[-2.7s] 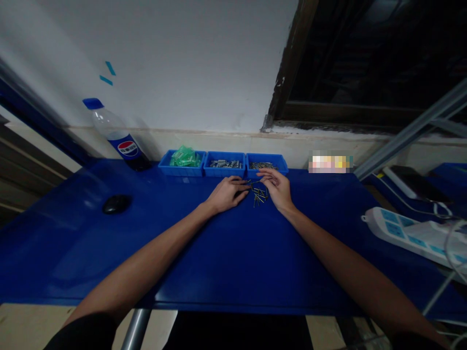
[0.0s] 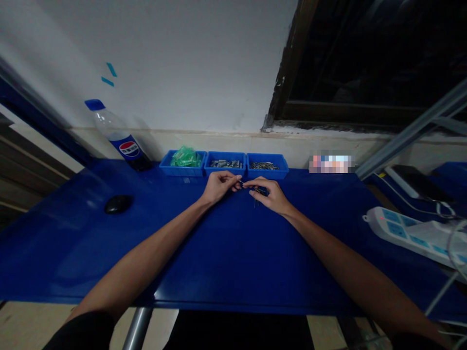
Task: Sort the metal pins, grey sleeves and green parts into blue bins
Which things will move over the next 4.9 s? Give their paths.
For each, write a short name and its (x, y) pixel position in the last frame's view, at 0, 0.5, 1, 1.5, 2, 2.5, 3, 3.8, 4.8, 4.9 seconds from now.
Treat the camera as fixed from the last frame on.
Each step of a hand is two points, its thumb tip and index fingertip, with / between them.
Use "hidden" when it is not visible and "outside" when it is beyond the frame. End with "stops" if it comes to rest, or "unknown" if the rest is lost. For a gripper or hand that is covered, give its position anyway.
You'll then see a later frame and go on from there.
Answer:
left hand: (243, 177)/(239, 183) (244, 181)/(246, 181) (245, 195)/(253, 192) (244, 189)/(252, 187) (243, 183)/(250, 182) (243, 180)/(242, 181) (245, 183)/(244, 180) (245, 194)/(253, 193) (245, 183)/(243, 179) (245, 183)/(244, 180)
right hand: (251, 192)/(243, 186) (261, 178)/(259, 165) (269, 175)/(267, 167) unknown

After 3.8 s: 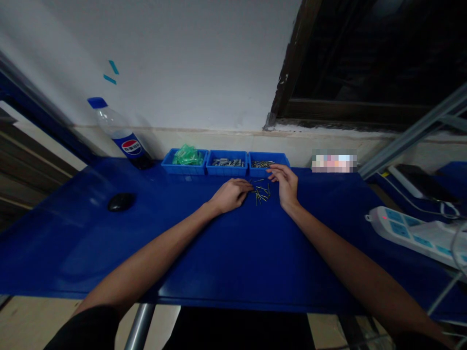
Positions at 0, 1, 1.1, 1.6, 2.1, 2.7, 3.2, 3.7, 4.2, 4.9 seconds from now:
thin metal pin: hidden hidden hidden hidden hidden (252, 191) (251, 180) (247, 182) (250, 178) hidden
left hand: (247, 192)/(255, 192) (247, 181)/(245, 178) (247, 182)/(246, 179) (250, 197)/(261, 194) (252, 195)/(254, 196) (252, 195)/(255, 195) (244, 185)/(250, 182) (245, 180)/(242, 177) (244, 178)/(244, 180) (254, 200)/(252, 200)
right hand: (273, 171)/(271, 168) (255, 185)/(250, 184) (255, 186)/(251, 186) (271, 174)/(268, 165) (270, 174)/(266, 168) (269, 173)/(266, 170) (269, 173)/(265, 170) (253, 185)/(248, 182) (259, 180)/(255, 177) (268, 175)/(265, 167)

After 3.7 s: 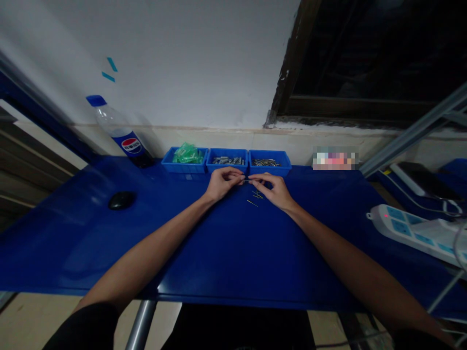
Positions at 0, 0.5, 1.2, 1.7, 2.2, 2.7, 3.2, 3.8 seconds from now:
thin metal pin: (252, 203) (252, 203) (253, 197) (251, 178) (249, 180) hidden hidden hidden
thin metal pin: hidden hidden hidden hidden hidden hidden (253, 192) (248, 180)
left hand: (245, 178)/(242, 175) (245, 176)/(244, 178) (254, 198)/(252, 198) (247, 180)/(248, 179) (246, 179)/(248, 176) (252, 193)/(259, 190) (252, 193)/(253, 194) (246, 181)/(243, 179)
right hand: (254, 183)/(248, 180) (259, 178)/(255, 175) (268, 173)/(265, 165) (267, 173)/(263, 167) (256, 182)/(252, 179) (263, 176)/(261, 159) (265, 174)/(261, 162) (253, 184)/(248, 180)

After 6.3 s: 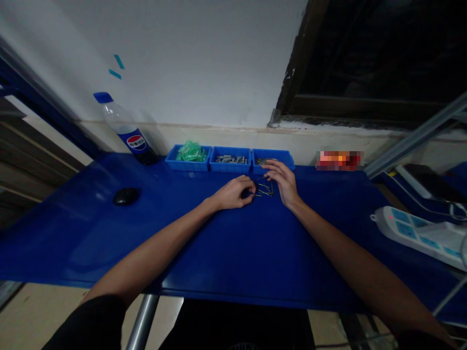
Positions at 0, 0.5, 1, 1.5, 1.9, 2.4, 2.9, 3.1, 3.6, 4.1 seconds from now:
thin metal pin: hidden (259, 188) (258, 186) (255, 178) (255, 180) (253, 183) hidden hidden hidden hidden
left hand: (252, 196)/(254, 196) (254, 192)/(256, 193) (256, 191)/(255, 194) (251, 186)/(253, 184) (252, 184)/(248, 173) (254, 185)/(248, 179) (259, 197)/(267, 189) (259, 201)/(269, 194) (253, 188)/(253, 190) (256, 185)/(249, 184)
right hand: (269, 173)/(267, 162) (269, 173)/(267, 162) (270, 173)/(267, 162) (270, 174)/(267, 163) (262, 178)/(259, 172) (258, 182)/(254, 181) (274, 171)/(272, 159) (277, 168)/(270, 169) stops

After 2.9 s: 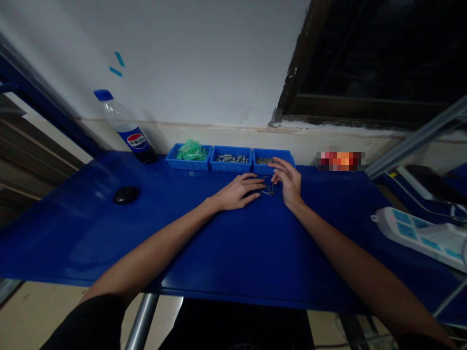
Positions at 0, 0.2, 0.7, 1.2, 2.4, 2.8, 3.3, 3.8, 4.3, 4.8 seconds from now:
thin metal pin: hidden hidden (258, 188) (254, 183) (254, 179) hidden hidden hidden hidden hidden
thin metal pin: hidden hidden hidden hidden hidden hidden (258, 196) (260, 195) (258, 183) (256, 182)
left hand: (259, 197)/(267, 189) (259, 200)/(269, 194) (253, 187)/(254, 189) (256, 185)/(249, 184) (251, 177)/(250, 179) (256, 192)/(258, 190) (258, 196)/(264, 195) (258, 193)/(256, 195) (255, 187)/(255, 181) (255, 184)/(252, 179)
right hand: (275, 170)/(273, 159) (278, 168)/(271, 169) (276, 167)/(269, 170) (274, 168)/(268, 170) (266, 177)/(261, 177) (275, 170)/(272, 161) (274, 170)/(271, 163) (273, 171)/(270, 165) (270, 172)/(266, 167) (260, 179)/(257, 180)

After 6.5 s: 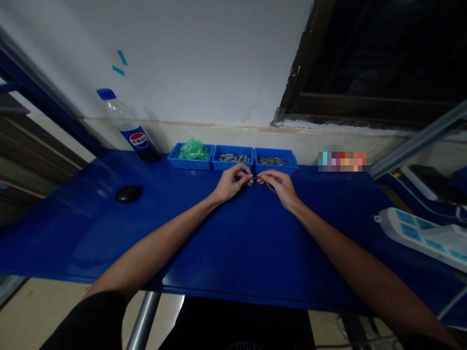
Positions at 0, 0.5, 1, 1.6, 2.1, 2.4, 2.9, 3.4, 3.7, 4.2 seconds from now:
thin metal pin: hidden hidden hidden (265, 185) (266, 186) (268, 180) (263, 175) hidden hidden hidden
left hand: (253, 176)/(250, 176) (253, 179)/(256, 179) (270, 193)/(275, 183) (258, 185)/(260, 187) (262, 188)/(261, 188) (261, 180)/(261, 181) (260, 175)/(259, 177) (264, 189)/(270, 185) (263, 189)/(267, 189) (263, 190)/(267, 192)
right hand: (261, 176)/(259, 176) (273, 170)/(269, 161) (281, 168)/(277, 163) (280, 168)/(275, 165) (279, 169)/(274, 165) (276, 169)/(272, 166) (267, 174)/(265, 173) (274, 171)/(273, 156) (276, 171)/(273, 161) (276, 171)/(273, 162)

